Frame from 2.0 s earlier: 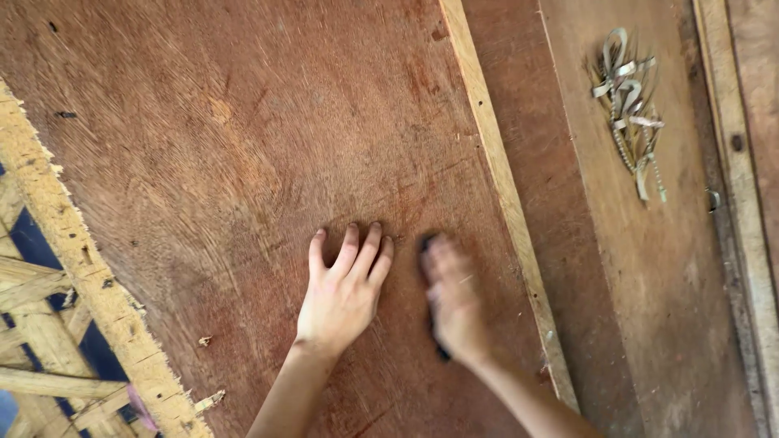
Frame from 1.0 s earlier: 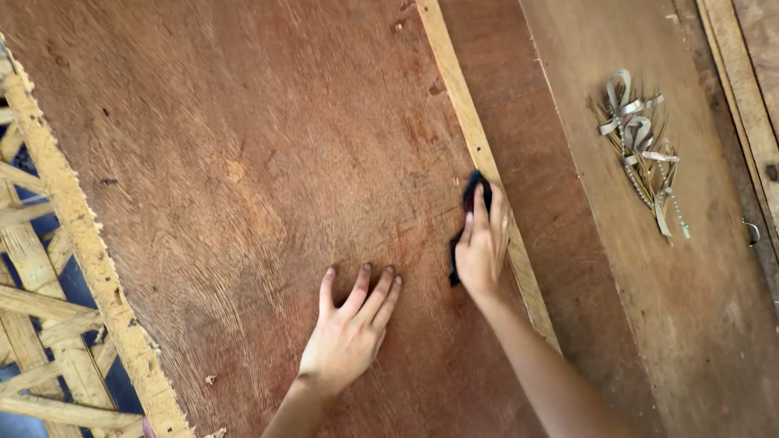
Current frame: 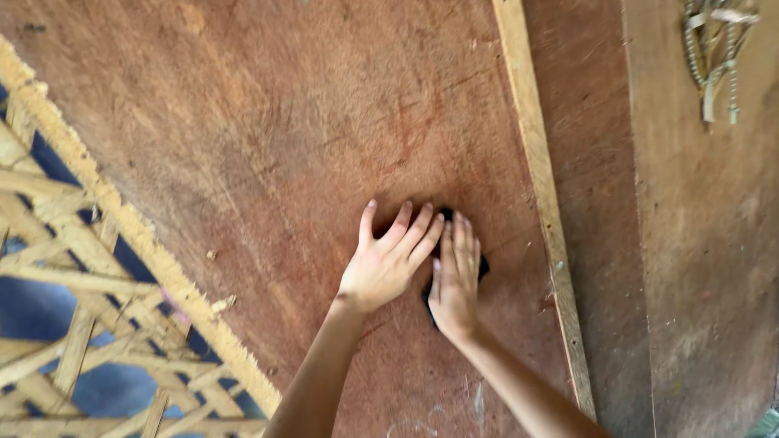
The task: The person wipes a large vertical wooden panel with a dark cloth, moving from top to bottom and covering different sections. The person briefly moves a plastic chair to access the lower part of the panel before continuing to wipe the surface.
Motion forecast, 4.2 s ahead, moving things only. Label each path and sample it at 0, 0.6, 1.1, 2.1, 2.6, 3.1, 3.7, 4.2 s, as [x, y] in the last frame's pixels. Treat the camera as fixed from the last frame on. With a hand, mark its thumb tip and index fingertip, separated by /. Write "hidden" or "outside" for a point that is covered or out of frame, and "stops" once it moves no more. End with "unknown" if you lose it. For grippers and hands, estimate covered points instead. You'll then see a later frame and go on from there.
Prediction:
dark cloth: [455, 264] [370, 301] [397, 282] [349, 330] [326, 420] [332, 401] [334, 348] [363, 411]
left hand: [413, 253]/[435, 213] [308, 319]/[258, 303] [302, 339]/[241, 325] [209, 388]/[167, 362] outside/[279, 415] outside/[303, 435] outside outside
right hand: [453, 258]/[461, 224] [372, 305]/[343, 293] [419, 270]/[410, 243] [350, 343]/[315, 326] outside [326, 407]/[287, 421] [334, 358]/[300, 359] [367, 411]/[335, 437]

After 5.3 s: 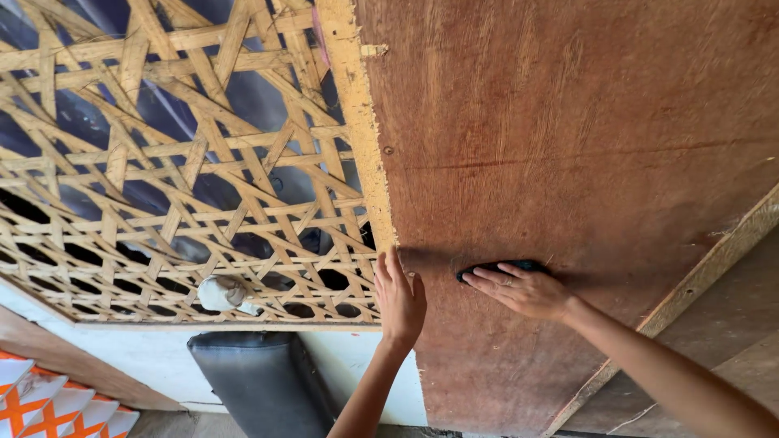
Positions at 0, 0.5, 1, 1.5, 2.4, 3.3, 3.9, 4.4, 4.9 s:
dark cloth: [503, 270] [499, 224] [471, 158] [448, 253] [526, 172] [508, 251] [498, 257] [502, 257] [532, 139]
left hand: [414, 272]/[388, 245] [413, 271]/[389, 240] [381, 264]/[384, 238] [377, 256]/[386, 232] [418, 265]/[429, 232] [468, 273]/[480, 241] [508, 301]/[511, 266] [497, 298]/[501, 259] [547, 187]/[542, 142]
right hand: [493, 287]/[465, 284] [476, 239]/[469, 226] [450, 179]/[436, 167] [431, 265]/[407, 263] [510, 190]/[495, 168] [488, 258]/[480, 234] [508, 267]/[488, 242] [506, 252]/[499, 234] [567, 221]/[580, 191]

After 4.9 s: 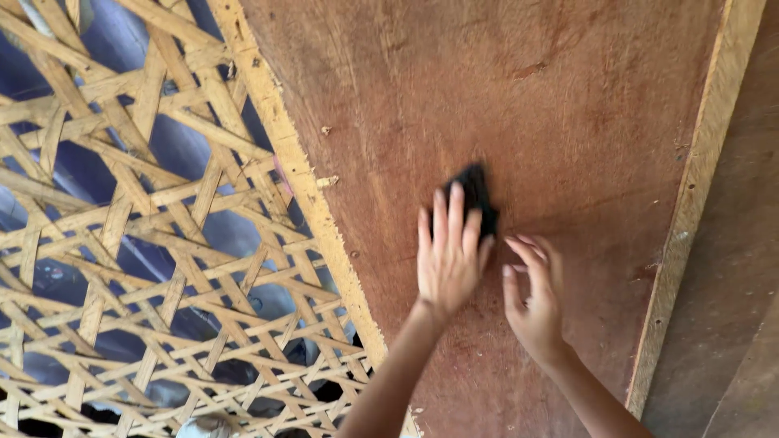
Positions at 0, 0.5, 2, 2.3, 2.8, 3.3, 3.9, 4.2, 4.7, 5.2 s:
dark cloth: [465, 206] [513, 293] [622, 150] [682, 97] [676, 90] [645, 230] [620, 239] [642, 252] [622, 255] [623, 322]
left hand: [489, 241]/[472, 207] [513, 322]/[542, 294] [596, 175]/[627, 133] [661, 128]/[701, 74] [654, 133]/[696, 81] [602, 247]/[650, 226] [590, 277]/[630, 240] [630, 278]/[655, 249] [614, 276]/[629, 245] [615, 342]/[639, 322]
right hand: [509, 268]/[510, 243] [595, 322]/[594, 295] [703, 249]/[724, 219] [657, 253]/[705, 218] [746, 308]/[761, 282] [731, 331]/[733, 307] [727, 264]/[729, 245] [695, 227]/[720, 203] [676, 253]/[704, 219] [672, 288]/[699, 255]

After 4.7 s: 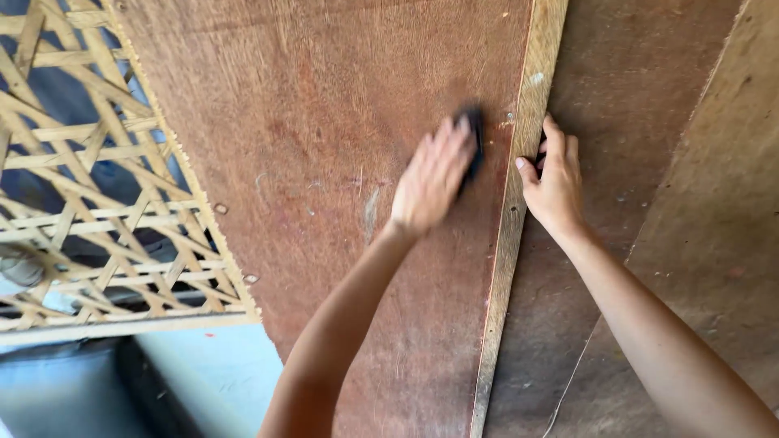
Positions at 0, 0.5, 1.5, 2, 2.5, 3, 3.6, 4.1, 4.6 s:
dark cloth: [459, 151] [469, 247] [428, 208] [376, 196] [356, 114] [259, 145] [278, 192] [314, 271] [317, 317]
left hand: [449, 176]/[466, 138] [456, 268]/[483, 248] [427, 247]/[446, 209] [270, 276]/[246, 245] [238, 278]/[216, 252] [233, 275]/[226, 250] [239, 307]/[244, 291] [252, 345]/[259, 333] [262, 330]/[260, 310]
right hand: [518, 159]/[548, 115] [511, 204]/[538, 162] [437, 229]/[445, 209] [368, 203]/[364, 188] [342, 132]/[341, 107] [256, 157]/[227, 130] [276, 205]/[250, 196] [300, 285]/[281, 271] [307, 331]/[282, 327]

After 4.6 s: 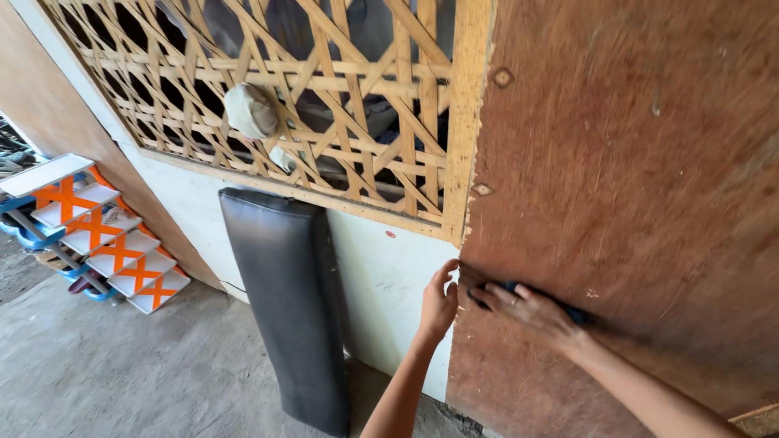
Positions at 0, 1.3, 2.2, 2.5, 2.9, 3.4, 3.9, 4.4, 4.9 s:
dark cloth: [526, 302] [509, 329] [490, 333] [554, 307] [585, 301] [641, 310] [551, 290] [752, 378] outside
left hand: [452, 285]/[454, 262] [448, 323]/[444, 301] [441, 316]/[444, 299] [451, 326]/[455, 310] [494, 326]/[488, 301] [525, 328]/[514, 288] [530, 326]/[528, 292] [572, 357]/[585, 324] [628, 358]/[670, 329]
right hand: [505, 311]/[480, 294] [508, 327]/[487, 310] [485, 329]/[457, 313] [542, 304]/[537, 288] [586, 311]/[565, 288] [634, 310]/[628, 280] [556, 295]/[549, 271] [721, 360]/outside outside

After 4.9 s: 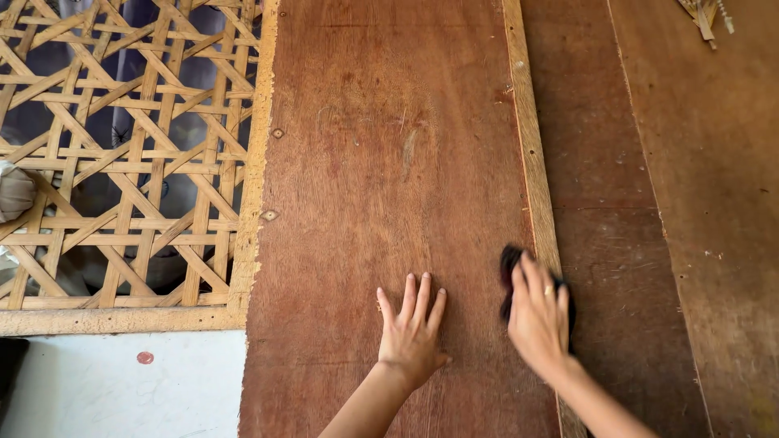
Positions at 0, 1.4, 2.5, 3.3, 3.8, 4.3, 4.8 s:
dark cloth: [533, 292] [501, 274] [538, 299] [510, 310] [512, 393] outside [521, 412]
left hand: [450, 362]/[440, 287] [417, 360]/[420, 283] [567, 330]/[543, 275] [521, 337]/[524, 288] [495, 399]/[528, 371] outside [509, 435]/[528, 397]
right hand: [514, 286]/[517, 253] [480, 269]/[484, 239] [588, 372]/[598, 342] [580, 409]/[580, 372] outside outside outside

